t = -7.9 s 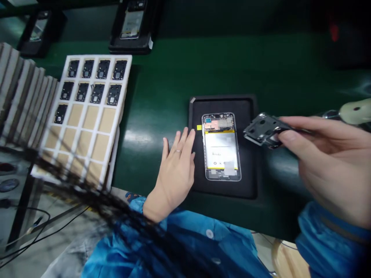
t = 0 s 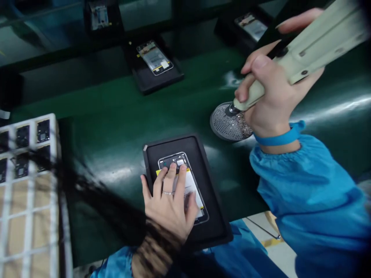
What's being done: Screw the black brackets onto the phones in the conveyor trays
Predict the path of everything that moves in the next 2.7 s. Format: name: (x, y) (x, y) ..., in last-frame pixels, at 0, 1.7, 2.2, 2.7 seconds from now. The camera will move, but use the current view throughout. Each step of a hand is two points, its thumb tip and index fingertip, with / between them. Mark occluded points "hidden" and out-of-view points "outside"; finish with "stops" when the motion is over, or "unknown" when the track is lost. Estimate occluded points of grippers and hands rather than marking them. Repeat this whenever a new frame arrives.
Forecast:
pale green electric screwdriver: (307, 53) hidden hidden (288, 90)

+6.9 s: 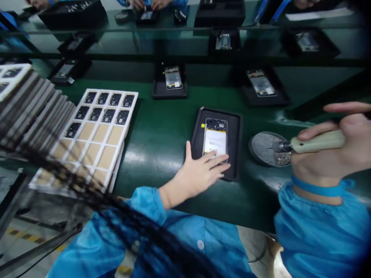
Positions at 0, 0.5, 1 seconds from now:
black tray with phone: (216, 143) (212, 77) (207, 77)
black phone bracket: (216, 125) (211, 66) (208, 66)
pale green electric screwdriver: hidden (337, 141) (330, 147)
left hand: (218, 171)/(231, 171) (210, 98)/(215, 92) (179, 103)/(173, 97)

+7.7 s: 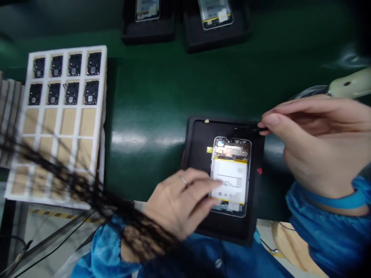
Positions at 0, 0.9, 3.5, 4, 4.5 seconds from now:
black phone bracket: (247, 131) (233, 150) hidden hidden (236, 150)
left hand: (215, 197)/(231, 184) (221, 163)/(221, 160) (238, 186)/(224, 157) (242, 193)/(229, 162) (223, 166)/(226, 156)
right hand: (267, 118)/(271, 110) (243, 155)/(244, 138) unknown

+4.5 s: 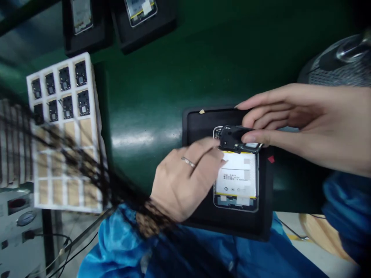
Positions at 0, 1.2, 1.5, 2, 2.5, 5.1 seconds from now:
black phone bracket: (239, 139) (231, 130) stops
left hand: (222, 160)/(224, 149) (260, 176)/(244, 135) (276, 188)/(252, 137) (256, 180)/(253, 137) (260, 186)/(254, 138) (275, 200)/(245, 144)

